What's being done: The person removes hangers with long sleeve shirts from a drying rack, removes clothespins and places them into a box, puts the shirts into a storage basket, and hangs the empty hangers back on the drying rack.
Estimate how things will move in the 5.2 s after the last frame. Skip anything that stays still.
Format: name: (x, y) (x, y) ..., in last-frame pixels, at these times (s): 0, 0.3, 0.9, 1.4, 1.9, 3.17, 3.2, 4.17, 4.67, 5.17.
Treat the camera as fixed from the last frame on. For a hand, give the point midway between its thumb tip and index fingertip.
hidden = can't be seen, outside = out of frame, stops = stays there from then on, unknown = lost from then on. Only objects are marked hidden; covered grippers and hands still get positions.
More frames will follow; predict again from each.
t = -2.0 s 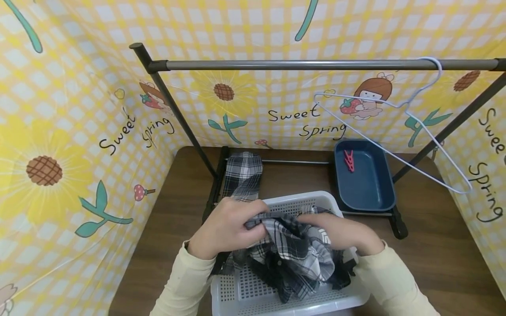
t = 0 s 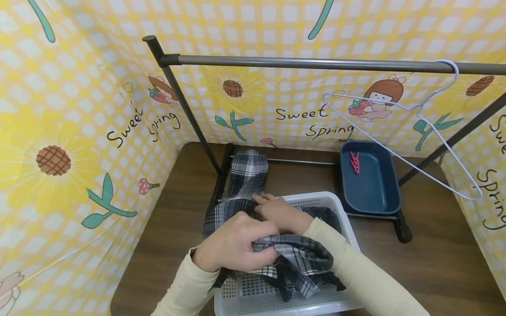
gray plaid shirt: (283, 251) (284, 249) (286, 242) (281, 243) (282, 249) (277, 225) (279, 228) (300, 269) (297, 262) (304, 255)
left hand: (261, 245) (262, 243) (263, 243) (259, 244) (258, 245) (259, 266) (259, 269) (283, 290) (264, 242) (274, 247)
right hand: (245, 216) (248, 204) (263, 176) (248, 204) (235, 222) (317, 198) (324, 202) unknown

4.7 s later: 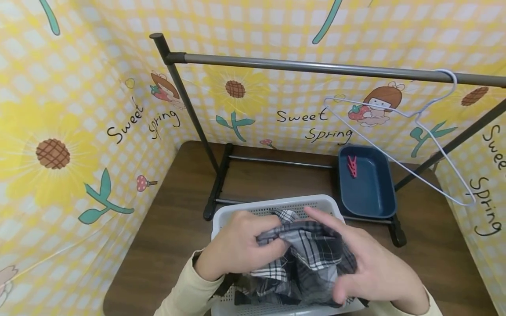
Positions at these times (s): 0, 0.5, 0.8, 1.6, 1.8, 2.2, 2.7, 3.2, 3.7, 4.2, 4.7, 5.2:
gray plaid shirt: (299, 262) (306, 254) (314, 246) (311, 230) (319, 229) (312, 231) (291, 244) (286, 253) (289, 254) (294, 254) (286, 251) hidden
white perforated storage basket: (283, 262) (283, 262) (283, 262) (283, 262) (283, 262) (283, 262) (283, 262) (283, 262) (283, 262) (284, 259) (281, 250) hidden
left hand: (266, 241) (275, 247) (278, 223) (242, 207) (246, 209) (244, 237) (232, 248) (232, 267) (244, 247) (274, 268) (267, 258) unknown
right hand: (306, 239) (332, 219) (355, 208) (367, 193) (374, 188) (362, 191) (302, 191) (295, 201) (320, 212) (296, 249) (285, 266) unknown

